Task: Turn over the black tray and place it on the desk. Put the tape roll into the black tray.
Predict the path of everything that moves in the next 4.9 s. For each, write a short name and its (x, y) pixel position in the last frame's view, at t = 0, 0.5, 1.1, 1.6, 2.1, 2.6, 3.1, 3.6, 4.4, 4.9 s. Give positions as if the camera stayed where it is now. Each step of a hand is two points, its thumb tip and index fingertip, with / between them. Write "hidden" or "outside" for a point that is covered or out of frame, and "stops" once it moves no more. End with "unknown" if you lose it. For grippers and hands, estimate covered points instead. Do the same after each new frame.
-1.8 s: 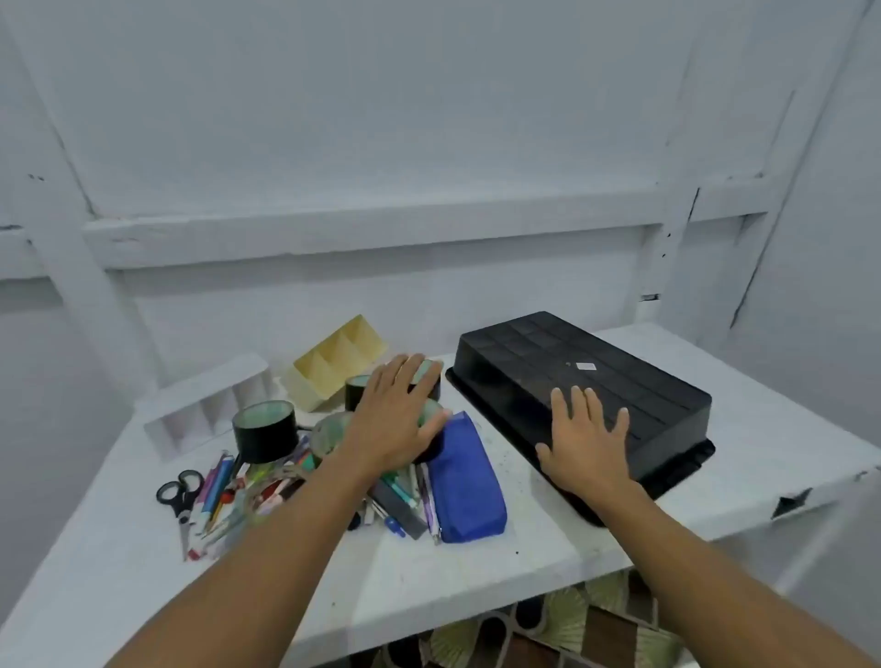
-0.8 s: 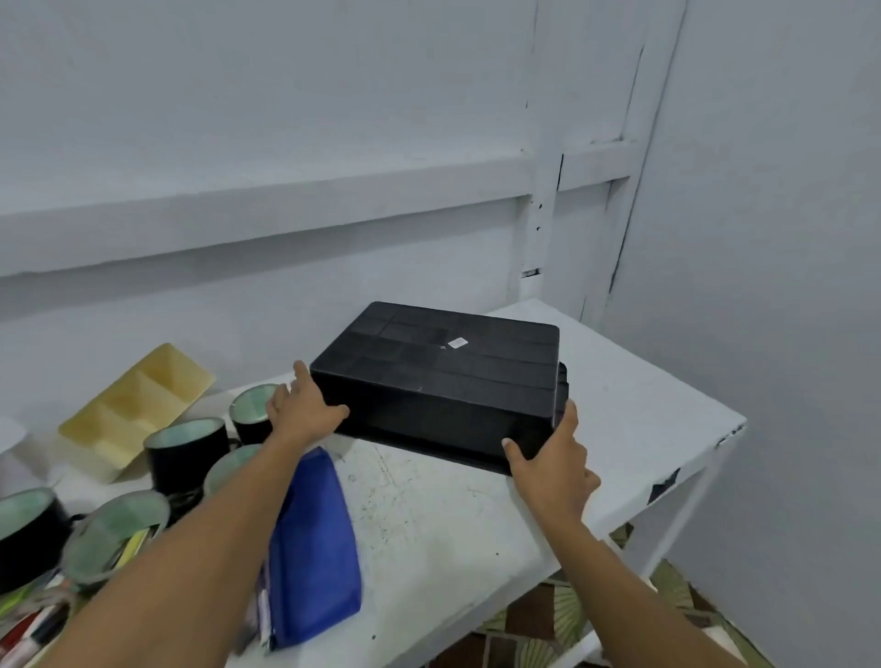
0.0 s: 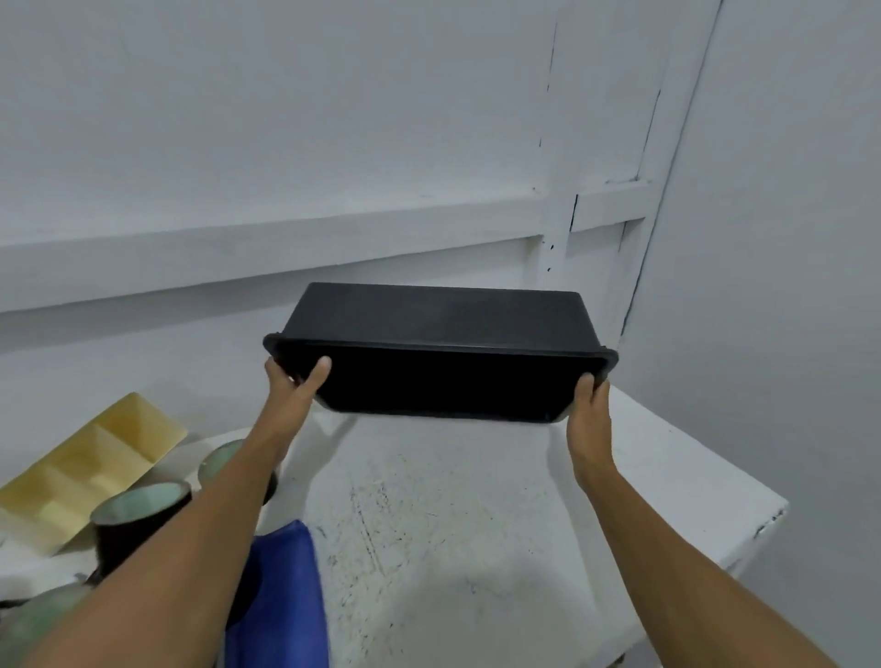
black plastic tray: (440, 351) (436, 399) (441, 418) stops
black tape roll: (227, 466) (227, 466) (227, 466) (227, 466) (223, 480) (232, 380) (334, 462) stops
black tape roll: (140, 519) (140, 519) (140, 519) (140, 519) (156, 520) (148, 471) (281, 370) (338, 404) (328, 407) (317, 416)
left hand: (325, 354)/(295, 344) (307, 395)/(292, 333) (333, 420)/(312, 388) (136, 482)/(147, 455) (147, 542)/(126, 541) (147, 502)/(111, 505) (284, 398)/(265, 398) (326, 419)/(328, 408) (306, 403)/(302, 398) (100, 521)/(117, 510)
right hand: (586, 372)/(584, 366) (552, 347)/(567, 324) (438, 460)/(466, 470) (310, 481)/(319, 476) (250, 483)/(247, 474) (250, 387)/(257, 386) (360, 475)/(343, 462) (377, 442)/(359, 449) (357, 441)/(356, 442) (214, 515)/(207, 504)

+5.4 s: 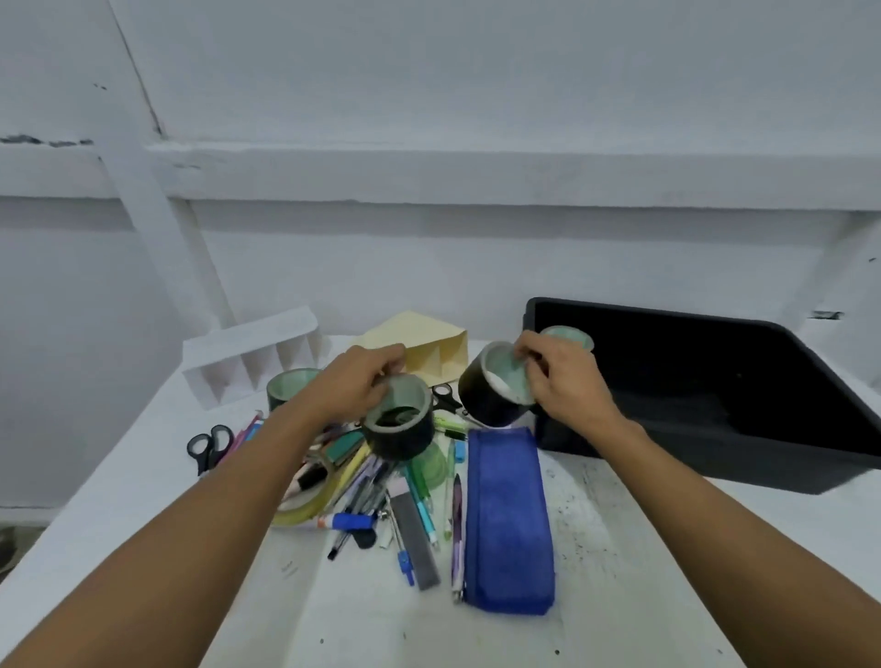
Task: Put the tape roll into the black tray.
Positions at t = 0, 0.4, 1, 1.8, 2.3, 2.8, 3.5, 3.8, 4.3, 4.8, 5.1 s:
black tape roll: (496, 384) (646, 378) (630, 411) (629, 413) (635, 408) (642, 411) stops
black tape roll: (398, 416) (529, 319) (645, 324) (624, 351) stops
black tape roll: (292, 390) (292, 390) (292, 390) (292, 390) (292, 390) (292, 390) (307, 386) (321, 356) (586, 318) (713, 351) (685, 356)
thin yellow tape roll: (306, 493) hidden hidden hidden hidden hidden (278, 490) (339, 419) (717, 355) (769, 388) (768, 381)
left hand: (383, 382)/(387, 376) (496, 302)/(506, 300) (660, 352)/(613, 317) (573, 369)/(596, 316) (575, 365)/(574, 327) (417, 375)/(411, 346) (312, 398)/(303, 390) (321, 374)/(316, 365) (582, 350)/(584, 342) (707, 374)/(707, 365) (679, 374)/(687, 367)
right hand: (531, 363)/(516, 359) (686, 373)/(666, 373) (678, 411)/(666, 401) (659, 408)/(659, 399) (657, 392)/(658, 390) (475, 396)/(469, 384) (334, 476)/(317, 471) (392, 427)/(383, 422) (714, 390)/(709, 380) (778, 410)/(767, 411) (770, 421)/(761, 411)

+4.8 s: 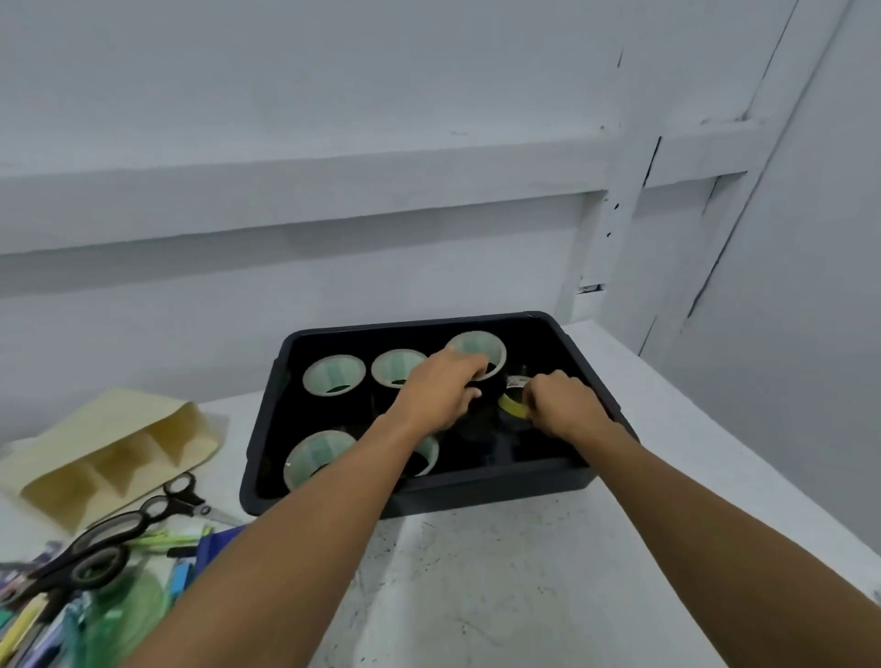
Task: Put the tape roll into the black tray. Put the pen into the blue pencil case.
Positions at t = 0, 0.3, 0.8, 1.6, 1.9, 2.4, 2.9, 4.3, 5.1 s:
black tape roll: (317, 459) (317, 459) (317, 459) (317, 459) (335, 459) (287, 450) stops
black tape roll: (423, 456) (423, 456) (423, 456) (423, 456) (402, 448) (358, 431) stops
black tape roll: (476, 362) (460, 368) (467, 368) (393, 362) stops
thin yellow tape roll: (518, 399) (515, 393) (512, 386) (511, 378) (445, 367) stops
blue pencil case: (216, 548) (216, 548) (216, 548) (216, 548) (216, 548) (216, 548) (216, 548) (105, 609) outside
left hand: (473, 389)/(466, 383) (455, 391)/(462, 381) (457, 388)/(462, 370) (390, 401)/(374, 417) (341, 429)/(334, 438) (283, 431)/(284, 415) (254, 456)/(252, 454) outside/(20, 623) outside
right hand: (544, 409)/(538, 410) (543, 419)/(536, 409) (527, 422)/(521, 392) (492, 418)/(484, 403) (420, 434)/(413, 430) (462, 417)/(487, 408) (382, 438)/(427, 459) (31, 581)/(3, 561) outside/(58, 615)

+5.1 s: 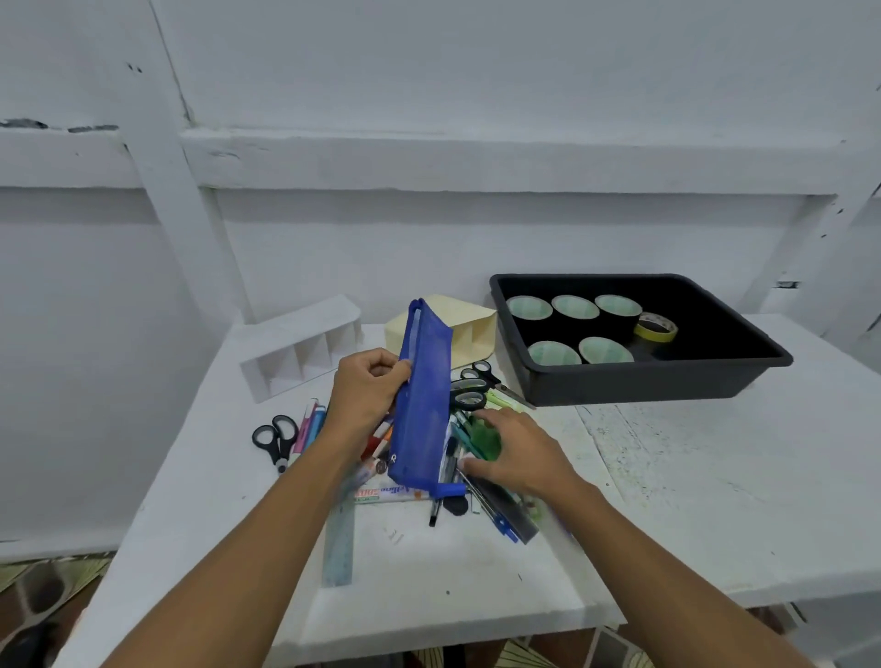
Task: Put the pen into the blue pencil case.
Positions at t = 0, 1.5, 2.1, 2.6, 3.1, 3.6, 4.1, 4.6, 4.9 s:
blue pencil case: (421, 399) (443, 386) (455, 391) (434, 383) (445, 390) (457, 397) (463, 390) stops
small blue sharpener: hidden (508, 435) (461, 353) (441, 385) (450, 395) hidden hidden hidden hidden
light green pen: hidden (519, 473) (519, 473) (520, 468) (516, 407) (463, 413) (474, 416) (468, 383) (466, 397)
left hand: (408, 359)/(408, 377) (431, 351)/(426, 362) (445, 347)/(438, 358) (423, 343)/(419, 354) (435, 350)/(428, 360) (445, 349)/(443, 363) stops
right hand: (461, 458)/(476, 411) (516, 441)/(506, 426) (468, 343)/(469, 332) (497, 421)/(494, 419) (507, 380)/(506, 368) (490, 346)/(490, 338) (475, 426)/(484, 407) (476, 404)/(473, 399) (513, 369)/(509, 367)

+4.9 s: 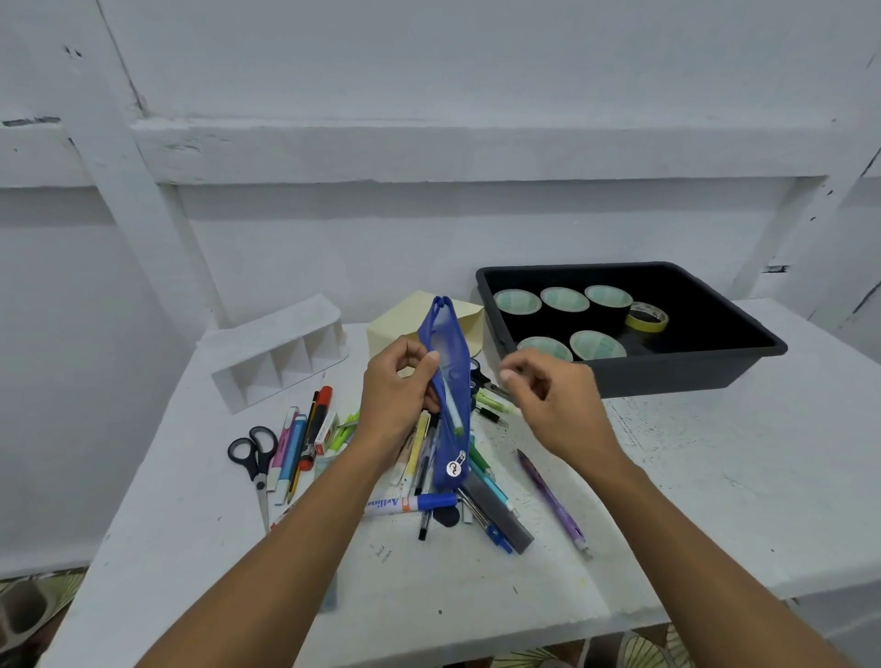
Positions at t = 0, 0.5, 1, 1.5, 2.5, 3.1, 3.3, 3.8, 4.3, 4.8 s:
blue pencil case: (449, 390) (448, 394) (441, 395) (427, 390) (440, 389) (441, 385) (441, 388) (409, 373) (425, 388) (438, 395)
light green pen: (452, 406) (450, 405) (433, 395) (421, 390) hidden hidden hidden hidden hidden hidden
purple pen: (553, 501) (522, 431) (445, 412) (432, 410) (440, 385) (441, 383) (432, 380) (410, 374) (422, 387) hidden
dark green pen: (479, 460) (479, 460) (479, 460) (462, 428) (431, 371) (432, 368) (430, 369) hidden hidden hidden
teal pen: (491, 485) (491, 485) (491, 485) (491, 485) (499, 460) (487, 329) (456, 327) (400, 363) (413, 379) (425, 392)
flat grey case with pink cap: (497, 512) (497, 512) (497, 512) (497, 512) (497, 512) (497, 512) (497, 512) (496, 503) (512, 456) (500, 370)
left hand: (432, 352)/(430, 367) (432, 356)/(431, 370) (420, 355)/(419, 371) (408, 353)/(405, 370) (415, 353)/(412, 367) (414, 351)/(411, 366) (418, 352)/(416, 367) (382, 338)/(381, 352) (397, 349)/(396, 363) (405, 355)/(404, 372)
right hand: (502, 372)/(498, 370) (510, 389)/(507, 374) (478, 353)/(478, 353) (488, 405)/(494, 400) (482, 447)/(487, 433) (483, 327)/(495, 308) (448, 319)/(460, 304) (457, 455)/(461, 436) (487, 428)/(484, 407) (490, 333)/(484, 332)

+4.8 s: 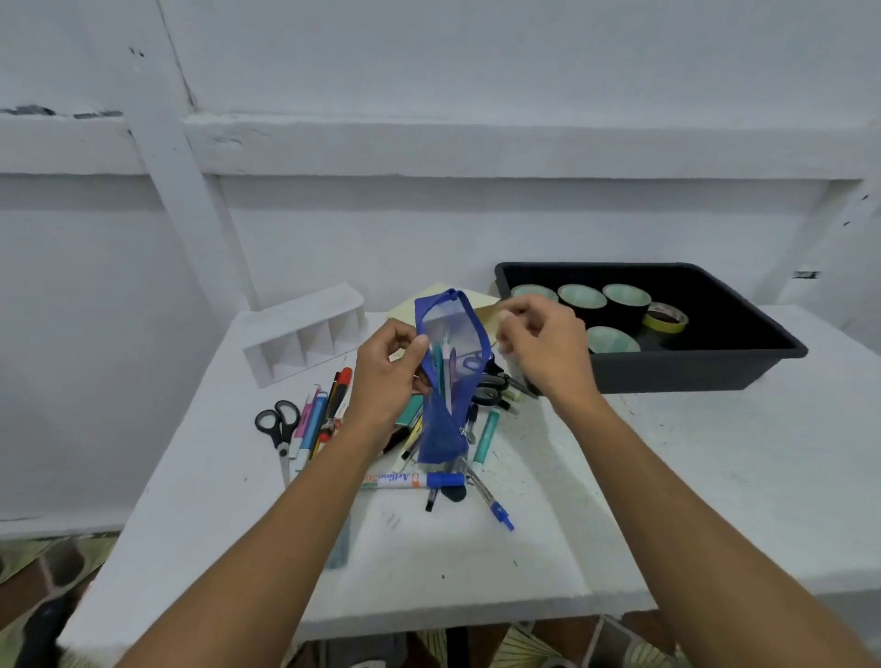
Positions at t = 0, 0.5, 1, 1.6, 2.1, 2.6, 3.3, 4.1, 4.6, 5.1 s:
blue pencil case: (450, 375) (435, 395) (420, 419) (381, 412) (383, 403) (377, 401) (334, 388) (310, 389) (283, 402) (255, 411)
teal pen: (438, 366) (426, 391) (412, 409) (364, 398) (362, 387) (361, 383) (311, 371) (286, 377) (254, 389) (220, 396)
metal compass with blue top: (490, 500) (509, 491) (423, 437) hidden hidden hidden hidden hidden hidden hidden
small black oval eraser: (453, 492) (453, 492) (453, 492) (478, 463) (465, 460) (394, 362) hidden hidden hidden hidden
translucent blue ruler: (339, 547) (339, 547) (339, 547) (339, 547) (339, 547) (339, 547) (339, 547) (339, 547) (339, 547) (341, 447)
left hand: (421, 336)/(420, 351) (402, 357)/(401, 374) (386, 379)/(381, 398) (352, 369)/(348, 386) (354, 360)/(353, 375) (354, 357)/(353, 371) (306, 340)/(305, 355) (274, 349)/(276, 363) (246, 360)/(249, 375) (221, 367)/(224, 381)
right hand: (502, 318)/(497, 317) (488, 477)/(485, 455) (447, 358)/(446, 361) (481, 472)/(479, 464) (465, 470)/(459, 447) (389, 373)/(396, 348) (437, 435)/(427, 420) (424, 432)/(407, 419) (373, 435)/(378, 439) (377, 406)/(373, 416)

